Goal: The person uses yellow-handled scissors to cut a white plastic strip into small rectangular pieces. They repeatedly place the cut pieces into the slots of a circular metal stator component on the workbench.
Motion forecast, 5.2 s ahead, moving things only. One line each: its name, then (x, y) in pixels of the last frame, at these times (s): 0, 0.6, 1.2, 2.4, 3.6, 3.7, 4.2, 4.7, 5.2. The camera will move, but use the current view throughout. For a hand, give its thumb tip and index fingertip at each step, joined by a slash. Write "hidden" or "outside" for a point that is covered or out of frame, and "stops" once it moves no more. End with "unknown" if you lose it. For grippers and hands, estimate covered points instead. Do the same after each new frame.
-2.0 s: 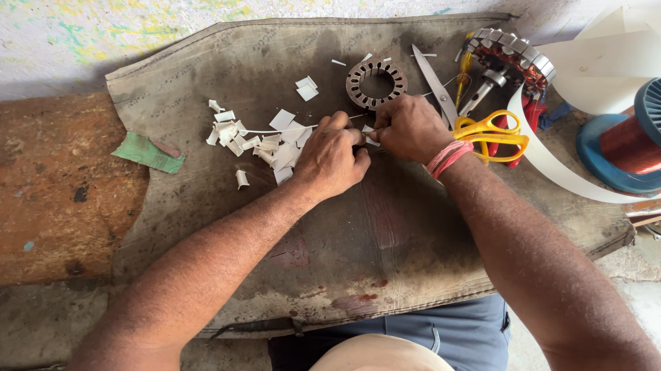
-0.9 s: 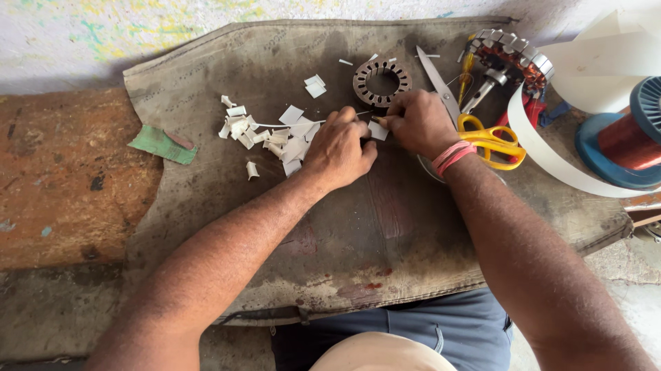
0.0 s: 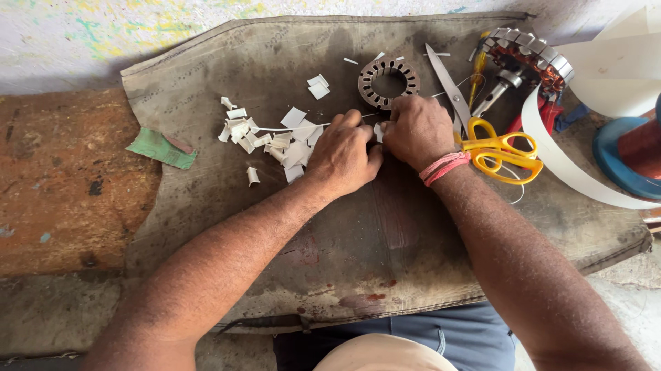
slotted circular metal stator: (388, 83) (388, 83) (388, 83) (388, 83) (385, 87) (377, 88) (385, 63) (376, 74) (375, 77)
small white plastic piece: (378, 132) (380, 134) (384, 136) (379, 133) (376, 120) (343, 100) (331, 89) (365, 76) (374, 79)
yellow-handled scissors: (462, 145) (464, 143) (497, 171) (480, 173) (445, 168) stops
left hand: (375, 153)/(365, 141) (376, 154)/(366, 141) (380, 144)/(365, 139) (358, 149)/(372, 110) (369, 125)/(358, 123) (343, 108)/(330, 110) (335, 91)/(325, 87) (359, 68)/(358, 67) (366, 75)/(359, 79)
right hand: (381, 125)/(393, 123) (381, 127)/(393, 124) (406, 136)/(401, 125) (399, 153)/(383, 142) (391, 75)/(403, 64) (367, 91)/(379, 68) (404, 47)/(413, 32) (385, 58)/(389, 37) (388, 56)/(391, 40)

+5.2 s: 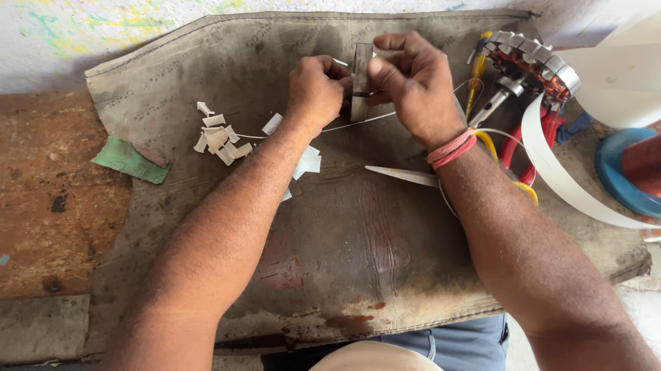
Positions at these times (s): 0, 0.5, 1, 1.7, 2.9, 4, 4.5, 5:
slotted circular metal stator: (362, 82) (356, 104) stops
small white plastic piece: (360, 83) (369, 85) (369, 84) (371, 87) (370, 84) (371, 84) (296, 33) (339, 33)
yellow-handled scissors: (452, 115) (452, 115) (452, 115) (452, 115) (458, 114) (406, 119) (400, 123) (388, 124)
thin white cord: (390, 114) (390, 114) (390, 114) (390, 114) (390, 114) (459, 83) (471, 57) (471, 57)
left hand: (352, 79)/(344, 83) (353, 81)/(344, 83) (352, 81)/(346, 83) (356, 82)/(349, 85) (347, 81)/(345, 81) (345, 80)/(343, 81) (292, 30)/(289, 32) (346, 32)/(343, 13)
right hand: (374, 63)/(378, 43) (400, 55)/(401, 42) (397, 54)/(399, 41) (383, 61)/(393, 38) (451, 181)/(470, 157) (397, 181)/(411, 104) (400, 191)/(398, 120) (394, 206)/(389, 127)

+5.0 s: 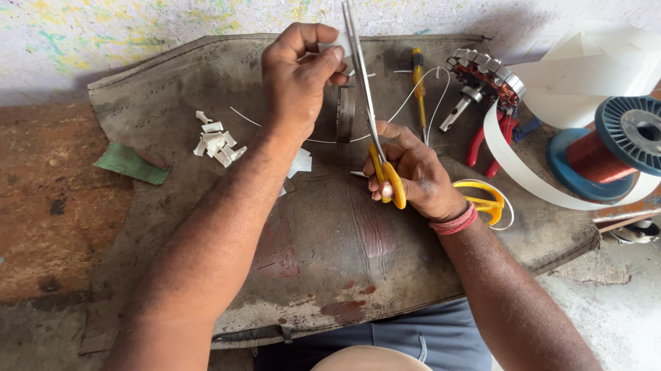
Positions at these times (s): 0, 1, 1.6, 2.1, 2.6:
left hand: (336, 48)/(334, 34) (330, 40)/(328, 29) (330, 39)/(330, 31) (329, 42)/(328, 31) (319, 44)/(315, 32)
right hand: (381, 188)/(372, 126) (376, 193)/(370, 130) (378, 193)/(369, 131) (378, 193)/(371, 132) (385, 172)/(379, 126)

